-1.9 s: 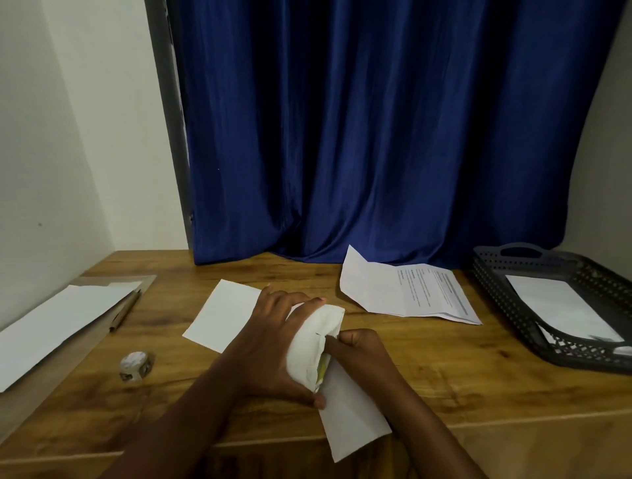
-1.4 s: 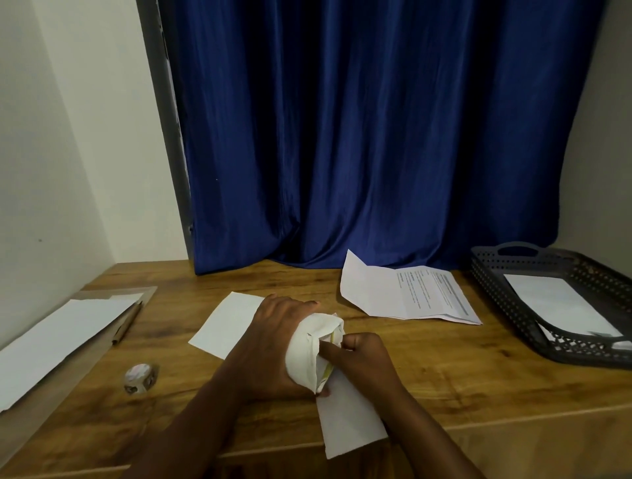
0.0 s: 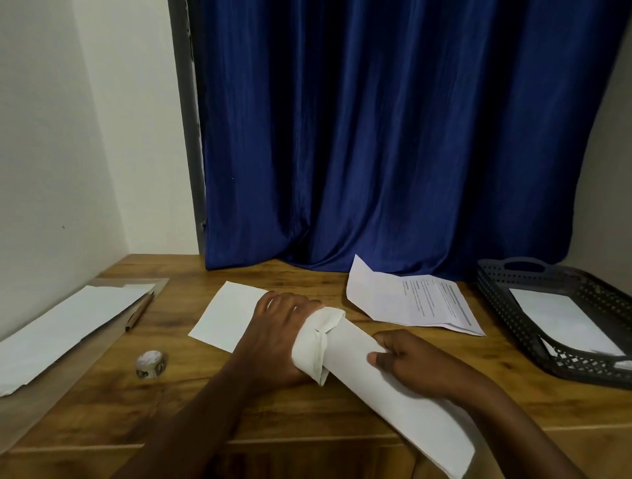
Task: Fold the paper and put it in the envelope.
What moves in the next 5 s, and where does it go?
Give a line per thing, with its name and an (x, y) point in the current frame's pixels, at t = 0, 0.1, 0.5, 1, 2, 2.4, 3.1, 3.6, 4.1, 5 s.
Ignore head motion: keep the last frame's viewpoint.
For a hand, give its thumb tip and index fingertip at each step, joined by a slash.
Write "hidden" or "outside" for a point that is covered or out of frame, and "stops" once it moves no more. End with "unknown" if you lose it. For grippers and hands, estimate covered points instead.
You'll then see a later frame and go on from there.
white envelope: (252, 324) (251, 324) (254, 324) (253, 326) (254, 325) (263, 341) (282, 351) (310, 413) (309, 361) (297, 373)
folded white paper: (395, 393) (393, 393) (363, 375) (355, 354) (325, 372) hidden hidden hidden hidden hidden
left hand: (327, 370)/(323, 302) (329, 371)/(324, 303) (327, 354)/(319, 301) (330, 372)/(324, 303) (316, 376)/(320, 305) (330, 390)/(323, 304) (303, 334)/(296, 325) outside/(269, 394) (232, 361)/(220, 321) (239, 364)/(223, 329)
right hand: (363, 351)/(360, 353) (358, 350)/(356, 353) (323, 332)/(346, 311) (402, 344)/(410, 347) (320, 339)/(317, 349) (363, 322)/(360, 318) (313, 390)/(314, 344) (375, 457)/(352, 404) (385, 351)/(385, 330) (346, 369)/(357, 333)

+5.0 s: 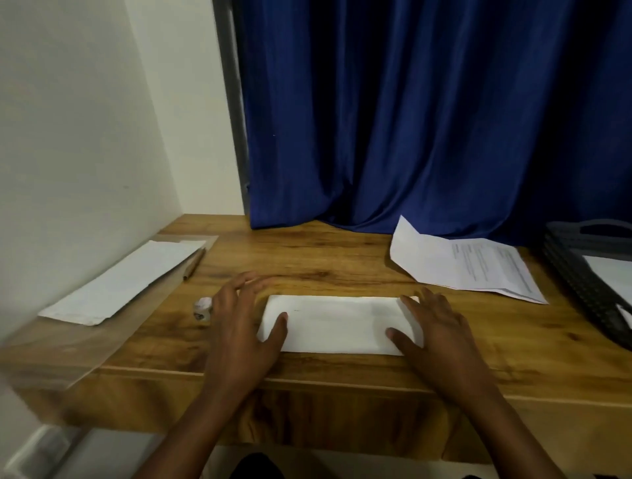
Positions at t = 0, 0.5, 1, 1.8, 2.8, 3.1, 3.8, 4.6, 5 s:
roll of stamps: (202, 309) (205, 311) (268, 282) (377, 317) (379, 324) (380, 324) stops
left hand: (286, 313)/(270, 280) (225, 321)/(195, 287) (276, 291)/(269, 268) (371, 326)/(375, 293) (395, 329)/(387, 317) (396, 329)/(391, 315) (388, 327)/(389, 308) (383, 324)/(389, 306) (387, 324)/(395, 309)
right hand: (390, 327)/(403, 293) (392, 332)/(400, 307) (392, 330)/(402, 301) (390, 342)/(387, 308) (411, 324)/(405, 320) (412, 322)/(405, 321) (411, 326)/(408, 322) (409, 324)/(407, 330) (409, 323)/(406, 327)

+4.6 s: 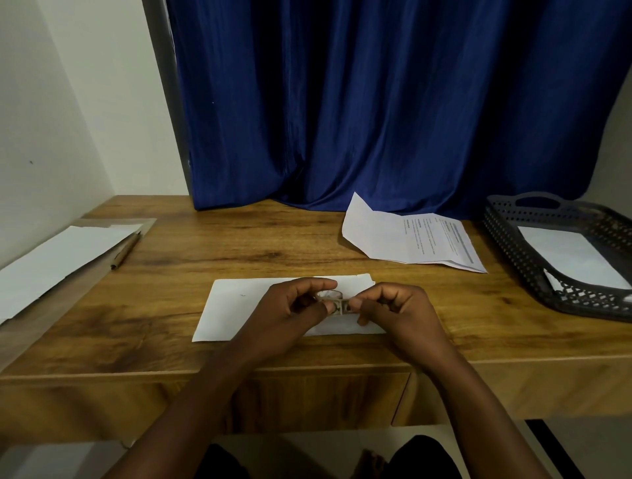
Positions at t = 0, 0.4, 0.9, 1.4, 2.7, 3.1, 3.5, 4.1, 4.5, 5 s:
roll of stamps: (330, 300) (330, 301) (334, 304) (330, 298) (318, 288) (317, 287) (283, 266) (145, 273) (152, 285) (154, 285)
postage stamp: hidden hidden hidden hidden (367, 292) (367, 293) (357, 299) (357, 301) (356, 302) (362, 298)
left hand: (329, 301)/(336, 283) (332, 301)/(341, 286) (329, 304)/(343, 287) (330, 303)/(339, 284) (318, 288)/(328, 271) (315, 288)/(321, 267) (285, 273)/(283, 246) (157, 267)/(159, 264) (167, 288)/(172, 274) (232, 272)/(222, 238)
right hand: (354, 300)/(352, 306) (354, 299)/(351, 303) (354, 300)/(350, 301) (356, 302)/(354, 304) (370, 285)/(367, 292) (373, 289)/(364, 293) (360, 295)/(356, 300) (359, 298)/(358, 305) (359, 300)/(357, 306) (363, 295)/(361, 301)

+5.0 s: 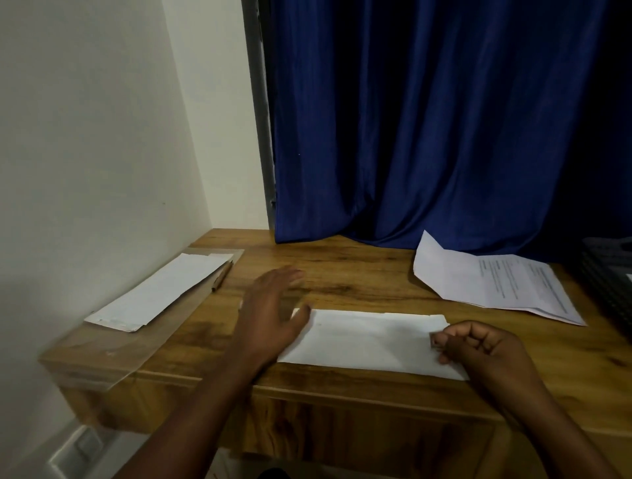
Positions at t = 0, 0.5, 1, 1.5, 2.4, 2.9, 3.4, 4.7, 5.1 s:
postage stamp: (436, 340) (447, 336) (425, 325) (415, 318) (416, 326) (420, 328) hidden (420, 327) (420, 327)
left hand: (312, 302)/(305, 271) (425, 346)/(420, 317) (421, 342)/(413, 313) (428, 352)/(423, 316) (434, 354)/(423, 323) (435, 356)/(424, 324) (436, 355)/(425, 319) (435, 349)/(406, 294) (436, 345)/(404, 285)
right hand: (437, 336)/(435, 342) (450, 331)/(441, 334) (430, 315)/(424, 320) (419, 315)/(415, 321) (412, 321)/(415, 307) (405, 320)/(418, 309) (408, 316)/(420, 311) (422, 299)/(423, 305) (400, 309)/(424, 324)

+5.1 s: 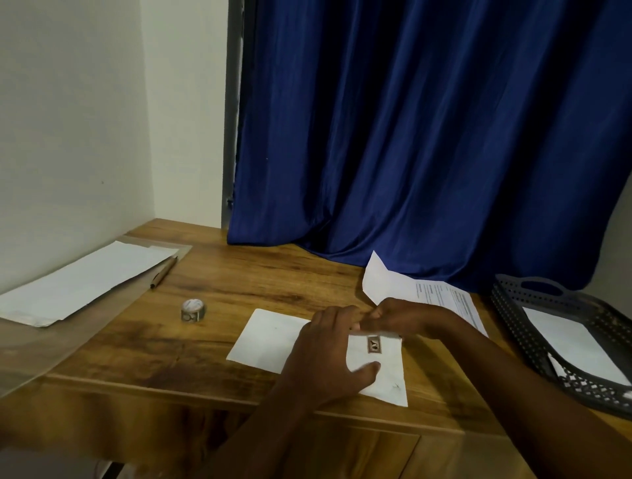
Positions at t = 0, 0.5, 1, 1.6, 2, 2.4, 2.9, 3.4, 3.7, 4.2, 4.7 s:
white envelope: (318, 354) (331, 356) (511, 290) (577, 341) stops
postage stamp: (374, 345) (390, 347) (585, 327) (626, 369) (630, 380) (630, 380) (630, 380) (630, 380) (630, 380) hidden hidden
printed paper sheet: (423, 294) (423, 294) (423, 294) (423, 294) (423, 294) (423, 294) (429, 301) (426, 302) (433, 308) (367, 364) (347, 364)
left hand: (382, 359)/(358, 301) (383, 354)/(364, 302) (397, 331)/(370, 278) (418, 361)/(398, 323) (416, 361)/(398, 322) (410, 356)/(394, 317) (393, 343)/(384, 309) (390, 334)/(380, 308) (375, 316)/(368, 295) (285, 296)/(282, 284) (319, 362)/(310, 328)
right hand: (351, 323)/(370, 339) (359, 350)/(357, 343) (540, 306)/(542, 308) (586, 359)/(616, 359) (554, 299)/(558, 302) (393, 319)/(408, 297) (385, 303)/(388, 309) (381, 309)/(385, 309) (391, 315)/(391, 325) (309, 420)/(307, 382) (314, 321)/(311, 307)

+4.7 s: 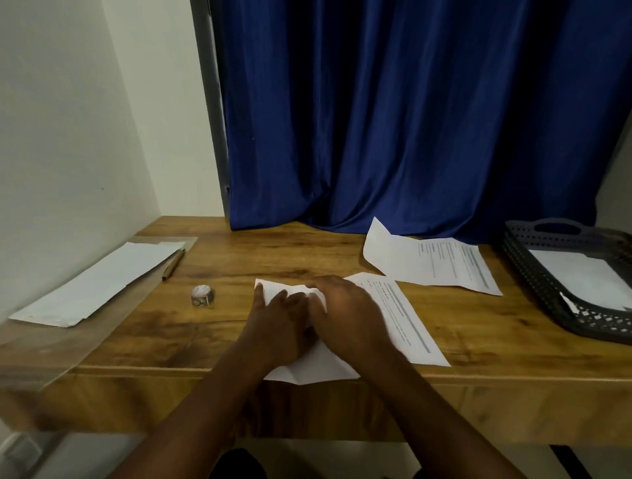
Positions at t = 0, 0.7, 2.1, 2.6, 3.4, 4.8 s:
printed paper sheet: (348, 326) (347, 328) (340, 328) (340, 328) (342, 326) (313, 314)
left hand: (321, 327)/(314, 298) (323, 320)/(319, 292) (314, 321)/(306, 291) (294, 322)/(286, 290) (227, 270)/(246, 267) (294, 328)/(292, 294)
right hand: (310, 290)/(308, 278) (351, 298)/(368, 280) (372, 313)/(387, 286) (341, 339)/(347, 302) (320, 379)/(304, 347) (322, 317)/(330, 282)

